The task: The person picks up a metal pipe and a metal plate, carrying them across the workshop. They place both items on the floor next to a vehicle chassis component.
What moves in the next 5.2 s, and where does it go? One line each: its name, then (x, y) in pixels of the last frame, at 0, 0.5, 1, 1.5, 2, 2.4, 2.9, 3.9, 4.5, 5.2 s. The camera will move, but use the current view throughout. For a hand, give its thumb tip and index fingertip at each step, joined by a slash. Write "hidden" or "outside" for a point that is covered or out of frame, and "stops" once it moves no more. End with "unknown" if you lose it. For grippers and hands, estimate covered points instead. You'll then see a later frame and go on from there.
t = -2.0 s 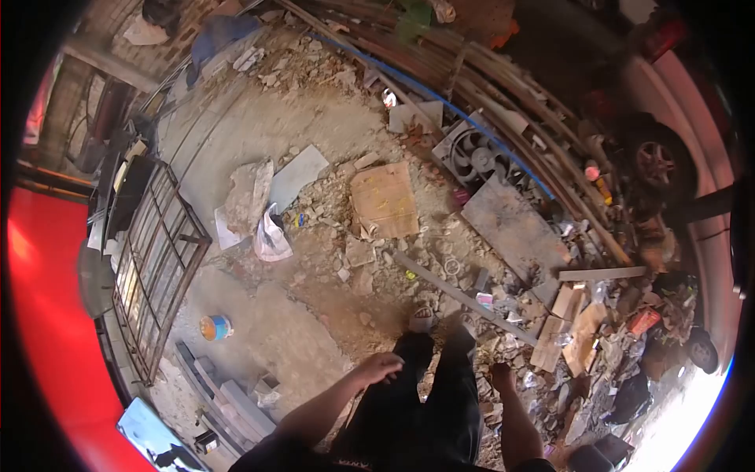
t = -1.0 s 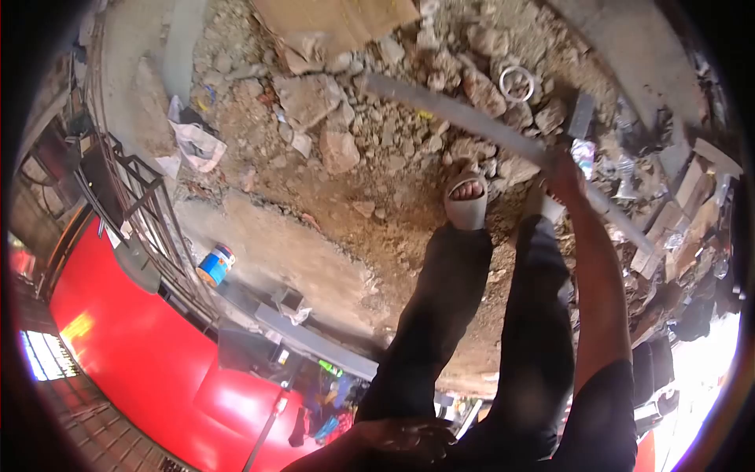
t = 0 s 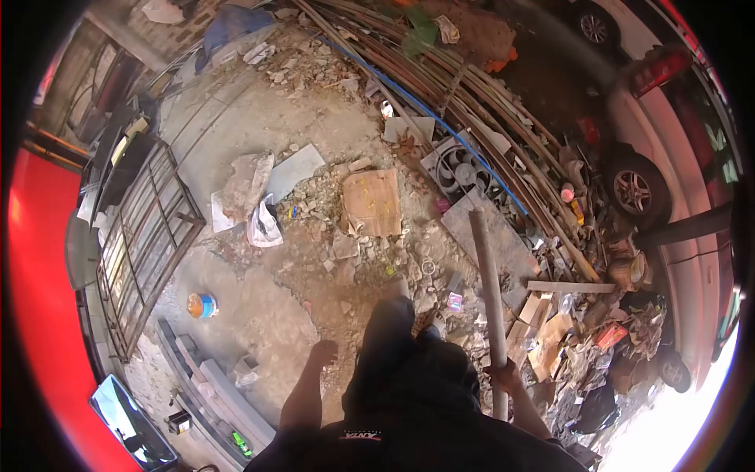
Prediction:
long grey metal pipe: (497, 342) (465, 280) (430, 220) (428, 180) (455, 130) (465, 115) (436, 88) (425, 129) (442, 244) (426, 240)
left hand: (336, 346)/(337, 344) (323, 274)/(323, 274) (289, 246)/(291, 249) (299, 259)/(301, 258) (317, 135)/(318, 136) (317, 168)/(319, 168) (324, 106)/(327, 106) (376, 76)/(375, 78) (479, 62)/(478, 64) (519, 189)/(518, 192)
right hand: (485, 371)/(494, 363) (459, 319)/(470, 317) (433, 261)/(453, 252) (425, 207)/(446, 203) (448, 157)/(462, 163) (459, 144)/(474, 151) (429, 116)/(444, 125) (404, 143)/(415, 161) (424, 236)/(423, 249) (409, 227)/(412, 248)

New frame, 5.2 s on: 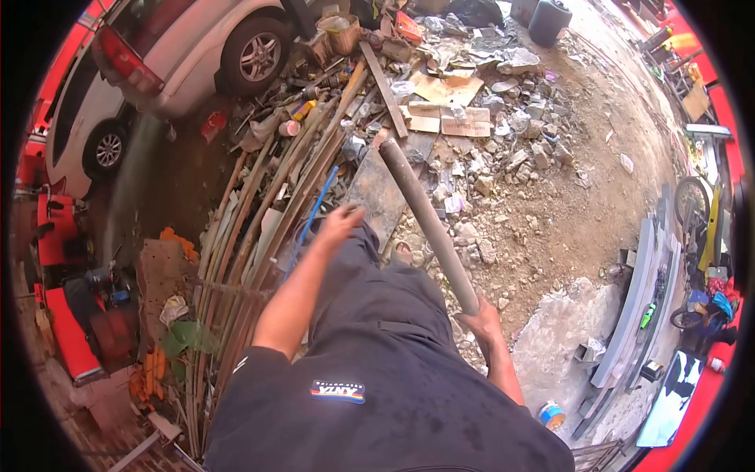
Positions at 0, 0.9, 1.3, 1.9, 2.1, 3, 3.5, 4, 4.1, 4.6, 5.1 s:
long grey metal pipe: (465, 295) (418, 164) (413, 122) (448, 97) (429, 89) (384, 83) (373, 81) (394, 85) (402, 86) (473, 75) (506, 67)
left hand: (362, 212)/(359, 209) (385, 133)/(389, 104) (336, 66)/(336, 59) (349, 69)/(354, 74) (334, 68)/(338, 75) (292, 81)/(302, 87) (285, 77)/(293, 83) (307, 72)/(314, 80) (316, 69)/(323, 78) (385, 38)/(389, 46) (417, 32)/(421, 40)
right hand: (457, 316)/(471, 300) (434, 203)/(443, 188) (435, 171)/(438, 156) (467, 123)/(462, 113) (455, 115)/(449, 106) (419, 101)/(418, 93) (409, 101)/(412, 93) (420, 109)/(427, 103) (425, 111)/(433, 106) (494, 103)/(495, 99) (526, 96)/(525, 91)

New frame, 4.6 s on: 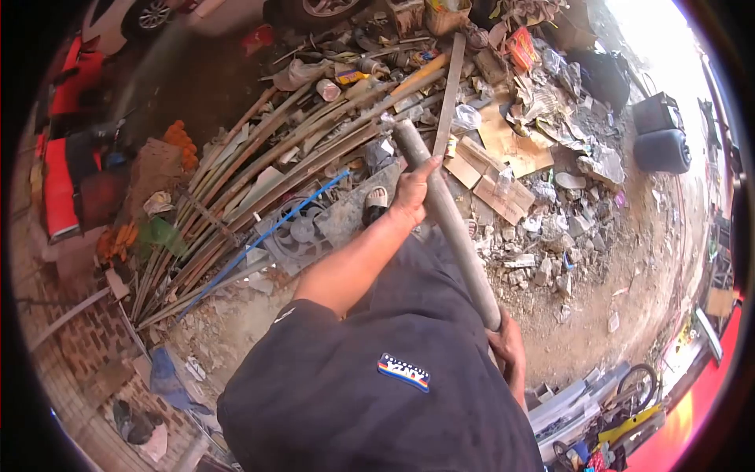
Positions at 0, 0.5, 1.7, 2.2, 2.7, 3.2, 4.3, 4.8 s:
long grey metal pipe: (485, 301) (531, 309) (423, 248) (413, 242) (419, 248) (417, 254) stops
left hand: (438, 160)/(440, 164) (485, 187)/(485, 188) (315, 227)/(312, 228) (304, 222)/(302, 222) (310, 231)/(307, 231) (300, 225)/(299, 228) stops
right hand: (480, 329)/(494, 311) (522, 335)/(533, 318) (422, 284)/(444, 265) (414, 276)/(434, 256) (418, 282)/(441, 262) (412, 286)/(433, 264) (414, 291)/(436, 269) (412, 292)/(434, 271)

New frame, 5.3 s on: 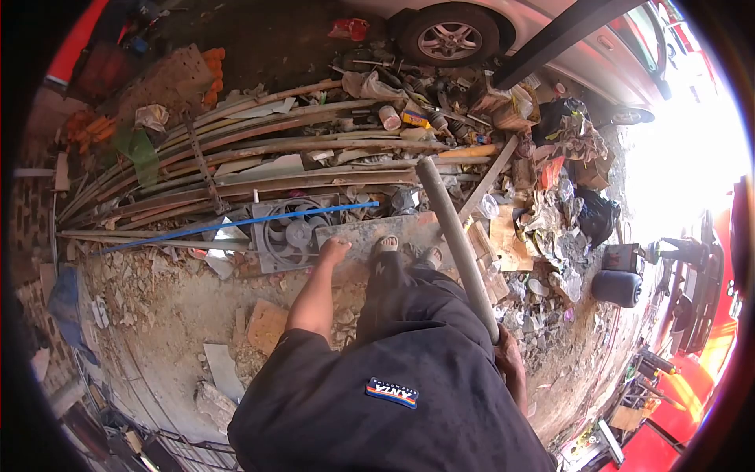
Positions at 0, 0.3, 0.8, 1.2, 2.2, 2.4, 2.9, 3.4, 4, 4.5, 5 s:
long grey metal pipe: (487, 316) (487, 316) (486, 317) (484, 322) (543, 337) (545, 336) (555, 353) (547, 371) (562, 376) (573, 384) (590, 400)
left hand: (351, 244)/(346, 246) (351, 243)/(347, 246) (349, 243)/(345, 244) (351, 244)/(346, 244) (460, 236)/(452, 232) (479, 233)/(470, 229) (466, 242)/(459, 237) (536, 239)/(530, 236) (572, 251)/(567, 248) (582, 268)/(578, 266) (607, 319)/(604, 313)
right hand: (481, 342)/(493, 329) (480, 343)/(493, 329) (480, 343)/(493, 330) (480, 348)/(490, 333) (539, 352)/(538, 342) (541, 351)/(540, 343) (554, 361)/(551, 357) (546, 376)/(540, 375) (565, 371)/(555, 374) (580, 377)/(566, 379) (596, 400)/(585, 401)

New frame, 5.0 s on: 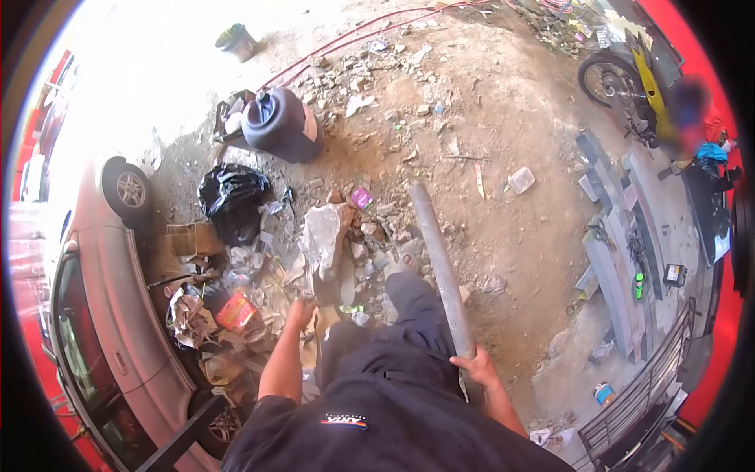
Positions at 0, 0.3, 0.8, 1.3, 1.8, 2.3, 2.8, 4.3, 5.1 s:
long grey metal pipe: (461, 336) (506, 270) (505, 99) outside outside outside outside outside outside
left hand: (314, 303)/(311, 300) (336, 214)/(332, 212) (337, 168)/(330, 170) outside outside outside outside outside outside
right hand: (452, 359)/(463, 346) (500, 298)/(510, 283) (510, 114)/(516, 111) outside/(481, 4) outside outside outside outside outside

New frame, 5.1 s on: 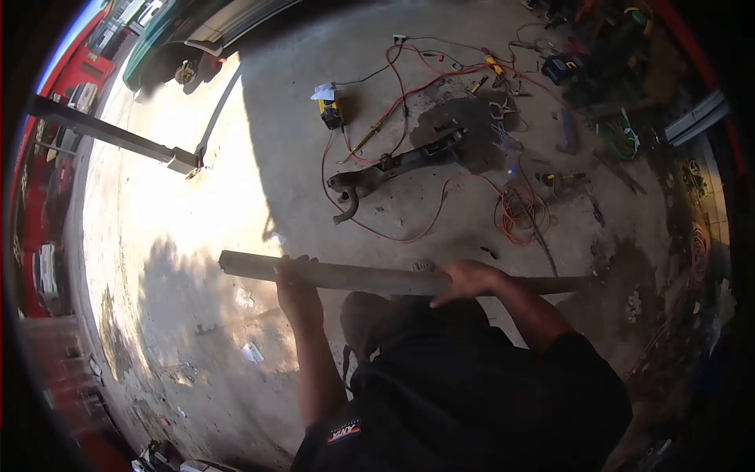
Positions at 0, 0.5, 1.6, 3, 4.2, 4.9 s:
long grey metal pipe: (419, 283) (261, 209) (241, 154) (264, 134) (408, 33) (416, 88)
left hand: (282, 268)/(290, 255) (180, 192)/(195, 190) (263, 113)/(265, 121) (268, 86)/(282, 90) (383, 28)/(392, 29) (404, 66)/(407, 68)
right hand: (436, 308)/(439, 280) (272, 230)/(290, 213) (226, 158)/(233, 163) (244, 137)/(256, 152) (427, 31)/(431, 38) (427, 93)/(424, 94)

